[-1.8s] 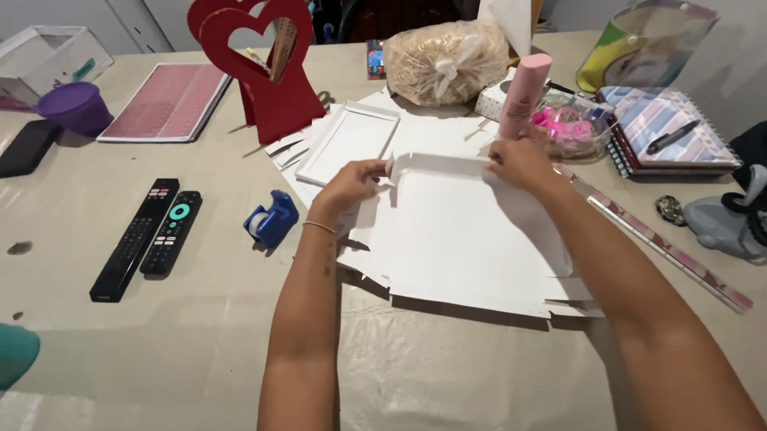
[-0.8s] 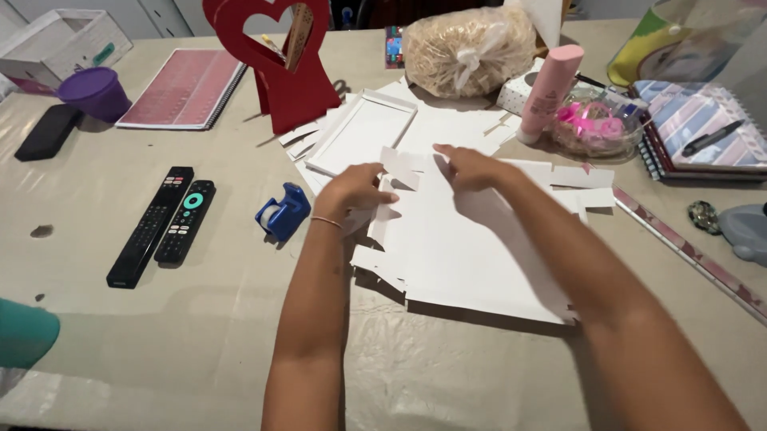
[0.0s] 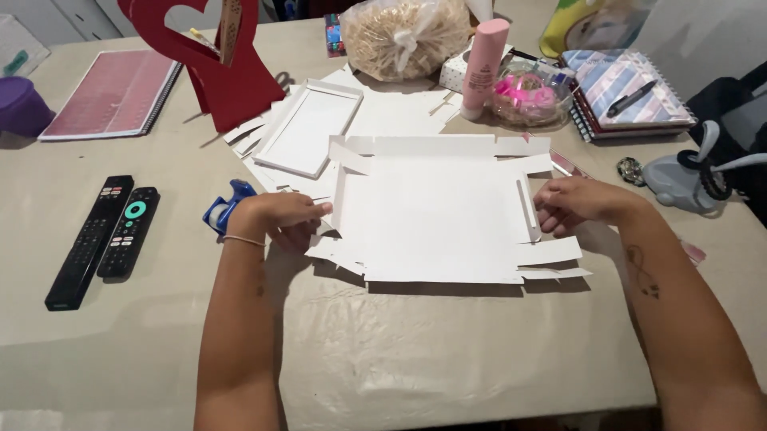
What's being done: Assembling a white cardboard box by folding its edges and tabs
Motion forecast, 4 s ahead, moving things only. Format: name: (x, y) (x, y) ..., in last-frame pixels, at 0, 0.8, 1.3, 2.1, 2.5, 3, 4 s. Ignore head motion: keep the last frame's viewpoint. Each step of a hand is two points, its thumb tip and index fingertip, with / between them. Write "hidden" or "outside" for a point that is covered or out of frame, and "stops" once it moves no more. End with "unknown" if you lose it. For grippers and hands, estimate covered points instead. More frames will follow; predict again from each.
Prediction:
white cardboard box blank with tabs: (436, 211) (434, 216) (431, 215) (446, 197) (442, 196) (436, 204) (429, 205)
left hand: (331, 205)/(314, 233) (375, 218)/(357, 179) (351, 214)/(352, 180) (409, 141)/(419, 132) (415, 271)/(421, 243) (408, 258)/(427, 251) (420, 257)/(423, 251)
right hand: (539, 193)/(538, 208) (495, 208)/(510, 214) (521, 217)/(498, 205) (472, 252)/(473, 245) (455, 258)/(452, 245) (456, 129)/(452, 123) (436, 154)/(434, 141)

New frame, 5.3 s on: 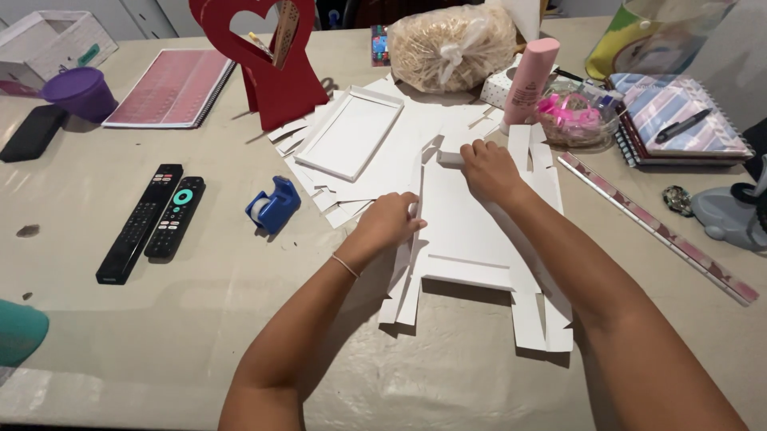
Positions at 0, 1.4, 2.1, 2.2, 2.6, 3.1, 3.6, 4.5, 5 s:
white cardboard box blank with tabs: (467, 227) (476, 225) (472, 222) (472, 222) (473, 224) (471, 229) (463, 236) (471, 207) (460, 211)
pink patterned ruler: (657, 227) (657, 227) (657, 227) (657, 227) (657, 227) (657, 227) (657, 227) (657, 227) (620, 209)
left hand: (422, 223)/(416, 202) (429, 203)/(417, 180) (418, 202)/(421, 171) (403, 194)/(410, 166) (423, 208)/(418, 172) (428, 185)/(424, 178) (425, 215)/(414, 186) (411, 186)/(404, 160) (399, 179)/(394, 182)
right hand: (466, 166)/(469, 156) (461, 169)/(466, 142) (451, 170)/(481, 128) (448, 171)/(477, 139) (484, 169)/(476, 157) (477, 166)/(477, 160) (462, 169)/(486, 120) (522, 182)/(527, 169) (626, 239)/(648, 214)

